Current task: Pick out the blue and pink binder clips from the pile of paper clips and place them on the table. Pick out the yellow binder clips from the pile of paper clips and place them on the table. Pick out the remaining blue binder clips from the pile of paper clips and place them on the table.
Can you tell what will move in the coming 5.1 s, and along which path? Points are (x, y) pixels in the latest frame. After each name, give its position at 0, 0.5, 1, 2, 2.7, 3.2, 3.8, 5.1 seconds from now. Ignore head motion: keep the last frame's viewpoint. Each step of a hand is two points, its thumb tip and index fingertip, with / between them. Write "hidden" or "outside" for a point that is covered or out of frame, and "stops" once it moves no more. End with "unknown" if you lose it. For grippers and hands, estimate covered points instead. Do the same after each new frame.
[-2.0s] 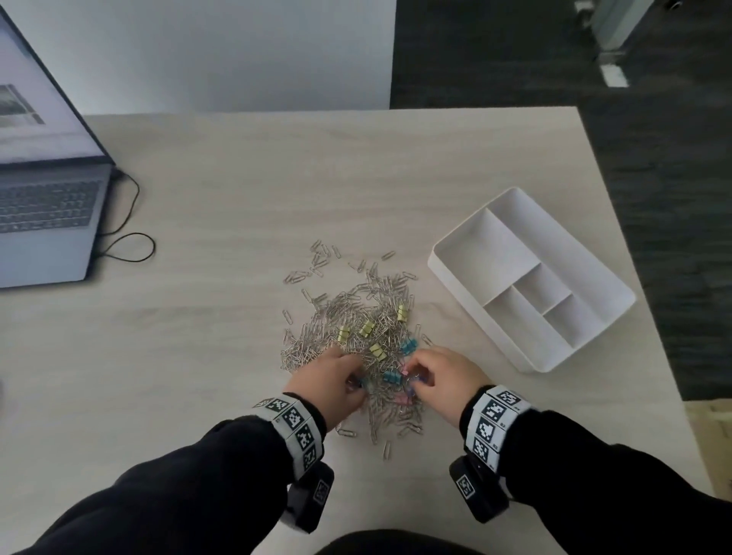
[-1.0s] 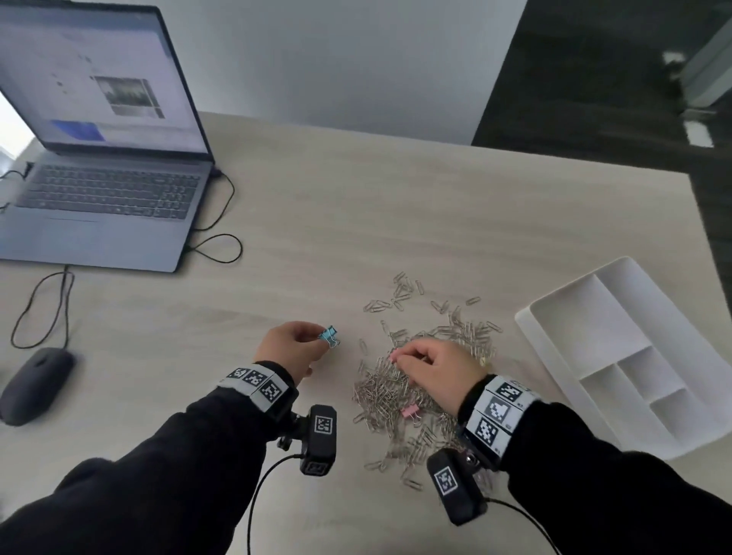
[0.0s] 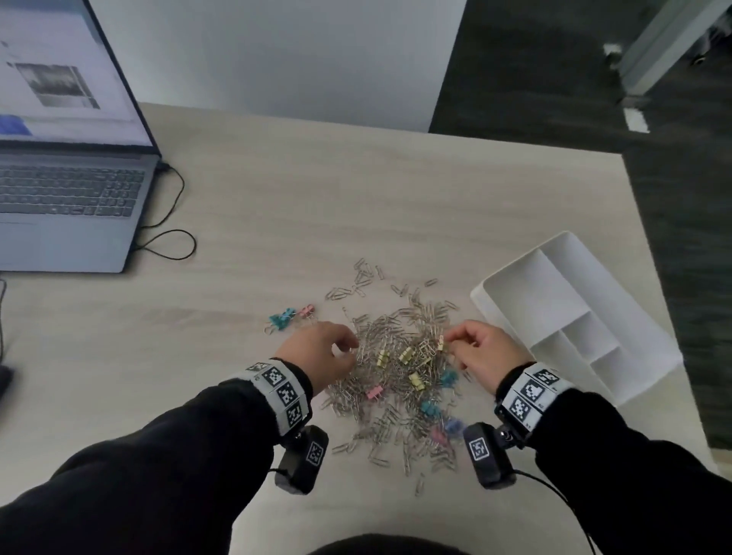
yellow binder clips: (408, 359) (411, 357) (432, 368) (389, 338) (303, 328) (298, 326) (288, 330) (288, 330)
left hand: (353, 353)/(359, 346) (387, 354)/(386, 357) (383, 330)/(393, 336) (394, 346)/(392, 331) (302, 329)/(306, 323) (297, 321)/(294, 304) (427, 374)/(425, 364) (411, 380)/(411, 379)
right hand: (452, 345)/(443, 343) (416, 377)/(418, 351) (448, 382)/(440, 375) (389, 348)/(391, 337) (434, 335)/(434, 324) (460, 340)/(453, 337) (432, 367)/(429, 364) (455, 425)/(448, 417)

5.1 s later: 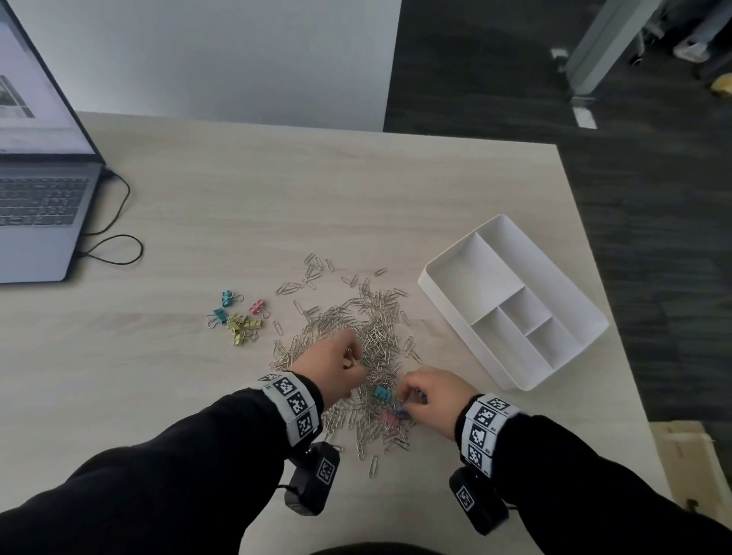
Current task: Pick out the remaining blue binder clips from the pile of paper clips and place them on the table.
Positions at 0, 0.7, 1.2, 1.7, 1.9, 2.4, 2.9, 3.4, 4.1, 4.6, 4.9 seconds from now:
blue binder clip: (381, 392) (362, 367) (284, 356) (211, 346) (212, 342) (213, 338) stops
blue binder clip: hidden (421, 365) (316, 340) (255, 351) (250, 344) stops
dark blue binder clip: (401, 410) (395, 380) (320, 367) (250, 356) (223, 351) (221, 351) stops
pink binder clip: hidden hidden (271, 356) hidden hidden hidden (196, 343) stops
pink binder clip: (390, 419) (390, 419) (390, 419) (390, 419) (390, 419) (390, 419) (390, 419) (391, 407) (255, 361) (239, 361) (230, 360)
pile of silver paper clips: (360, 355) (360, 355) (360, 355) (360, 355) (360, 355) (360, 355) (360, 355) (360, 355) (360, 355) (360, 355) (334, 358)
left hand: (358, 364)/(357, 362) (359, 350)/(356, 359) (294, 360)/(292, 346) (209, 349)/(216, 326) (202, 349)/(216, 322) (256, 343)/(264, 324) (280, 340)/(291, 331) (371, 392)/(377, 381) (256, 363)/(254, 367) (263, 357)/(246, 345) (312, 402)/(313, 331)
right hand: (404, 404)/(397, 398) (399, 372)/(401, 375) (291, 345)/(284, 342) (256, 356)/(234, 343) (255, 354)/(228, 333) (323, 337)/(303, 328) (385, 386)/(385, 380) (394, 406)/(395, 402) (379, 347)/(377, 347) (367, 349)/(380, 309) (358, 393)/(352, 325)

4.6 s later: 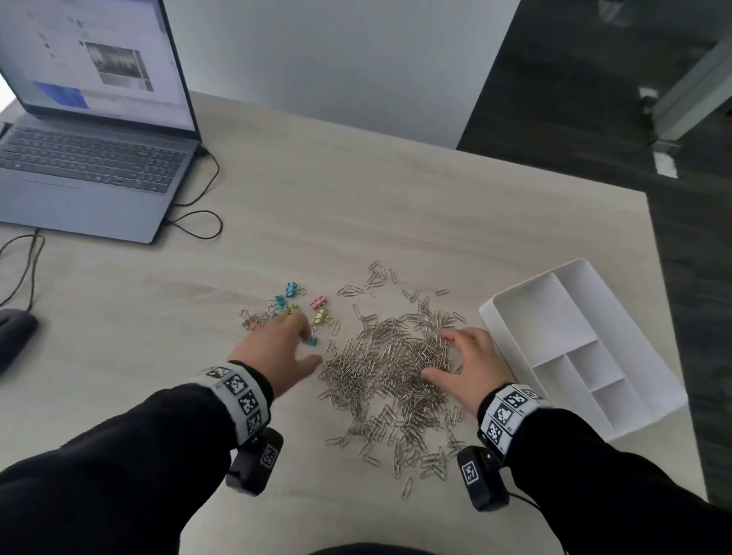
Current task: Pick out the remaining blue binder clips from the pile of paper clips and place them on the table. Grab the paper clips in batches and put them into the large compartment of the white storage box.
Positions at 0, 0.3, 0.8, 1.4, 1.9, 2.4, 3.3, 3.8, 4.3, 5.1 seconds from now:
bunch of silver paper clips: hidden hidden (438, 376) (498, 344) (533, 315) (552, 324) (552, 324) hidden hidden hidden
bunch of silver paper clips: hidden hidden (380, 366) (395, 352) (399, 350) (499, 306) hidden hidden hidden hidden
pile of silver paper clips: (389, 368) (389, 372) (430, 396) (430, 396) (430, 396) (430, 396) (430, 396) (406, 362) (405, 353) (408, 380)
left hand: (322, 355)/(307, 341) (359, 409)/(370, 339) (382, 374)/(391, 358) (403, 365)/(405, 362) (405, 362)/(409, 362) (505, 320)/(510, 318) (406, 330)/(406, 306) (380, 332)/(385, 301) (393, 306)/(396, 289) (396, 364)/(415, 315)
right hand: (423, 370)/(439, 331) (405, 411)/(408, 341) (429, 384)/(424, 376) (475, 354)/(475, 346) (516, 322)/(512, 320) (538, 355)/(532, 343) (464, 376)/(461, 352) (422, 346)/(423, 327) (420, 325)/(419, 311) (418, 368)/(410, 321)

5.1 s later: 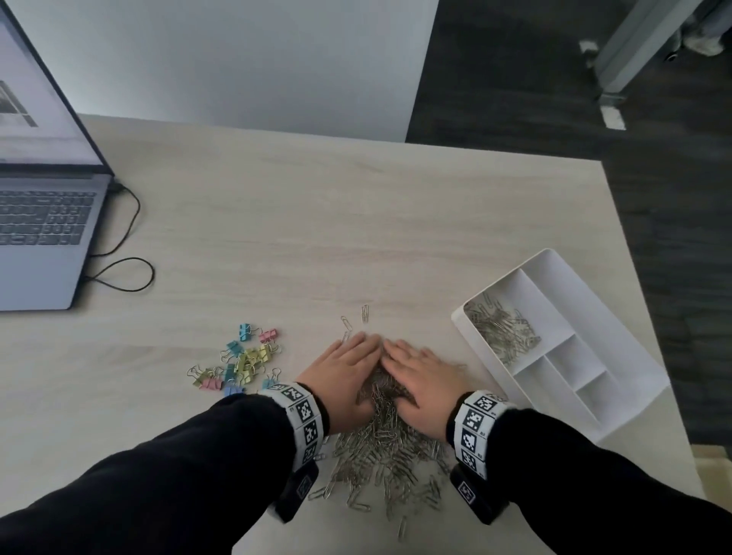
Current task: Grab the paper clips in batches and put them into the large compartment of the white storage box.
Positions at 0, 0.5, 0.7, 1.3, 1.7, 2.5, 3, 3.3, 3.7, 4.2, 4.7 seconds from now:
bunch of silver paper clips: hidden hidden hidden hidden hidden hidden hidden (400, 410) (419, 410) (476, 351) (530, 338)
bunch of silver paper clips: hidden hidden hidden hidden hidden hidden hidden (375, 409) (366, 405) (386, 386) (457, 351)
pile of silver paper clips: (383, 421) (383, 427) (386, 433) (395, 430) (391, 425) (393, 418) (391, 407) (394, 447) stops
left hand: (371, 397)/(384, 337) (357, 368)/(344, 311) (378, 356)/(367, 300) (368, 401)/(362, 347) (368, 371)/(358, 319) (371, 442)/(362, 375) (375, 449)/(370, 367) (378, 424)/(380, 389) (371, 411)/(372, 403) (392, 394)/(393, 391) (462, 355)/(459, 353)
right hand: (395, 396)/(380, 345) (424, 415)/(425, 361) (414, 431)/(415, 376) (445, 410)/(441, 379) (444, 426)/(444, 391) (426, 448)/(426, 411) (399, 447)/(411, 368) (398, 429)/(391, 390) (417, 418)/(413, 417) (489, 355)/(489, 354) (533, 328)/(526, 319)

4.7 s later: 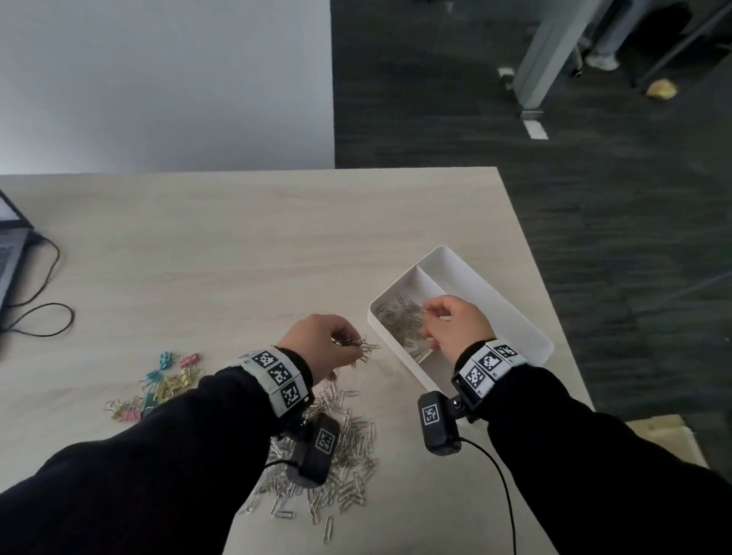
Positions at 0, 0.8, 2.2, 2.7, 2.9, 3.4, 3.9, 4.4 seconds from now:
bunch of silver paper clips: hidden hidden (325, 419) (352, 375) (397, 324) hidden hidden hidden
bunch of silver paper clips: hidden hidden (295, 422) (292, 397) (296, 385) (356, 337) (419, 315) hidden
left hand: (361, 349)/(358, 347) (334, 324)/(341, 314) (293, 431)/(299, 415) (294, 404)/(300, 402) (301, 396)/(308, 396) (363, 344)/(366, 344) (421, 319)/(425, 308) (268, 375)/(280, 345)
right hand: (428, 317)/(420, 309) (398, 371)/(386, 371) (328, 429)/(320, 421) (350, 383)/(345, 381) (389, 332)/(386, 329) (418, 331)/(412, 329) (432, 364)/(428, 367) (359, 392)/(352, 375)

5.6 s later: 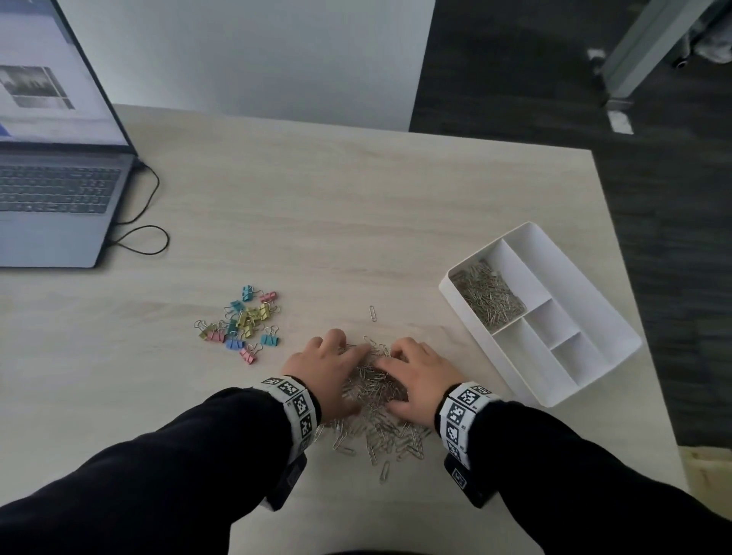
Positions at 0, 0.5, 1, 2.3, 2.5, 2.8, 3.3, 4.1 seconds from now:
bunch of silver paper clips: hidden (392, 373) (417, 351) hidden hidden hidden hidden hidden
bunch of silver paper clips: hidden (369, 371) (372, 348) (460, 287) (491, 265) hidden hidden hidden
pile of silver paper clips: (375, 395) (384, 415) (384, 415) (384, 415) (384, 415) (384, 415) (384, 415) (382, 397)
left hand: (363, 408)/(369, 345) (358, 370)/(368, 361) (376, 354)/(378, 351) (459, 290)/(462, 291) (499, 265)/(498, 263) (442, 276)/(453, 272) (314, 347)/(340, 319) (364, 389)/(378, 375)
right hand: (386, 407)/(373, 362) (390, 383)/(384, 369) (413, 359)/(409, 350) (505, 319)/(500, 320) (512, 327)/(508, 331) (492, 339)/(491, 343) (420, 381)/(418, 353) (395, 406)/(385, 381)

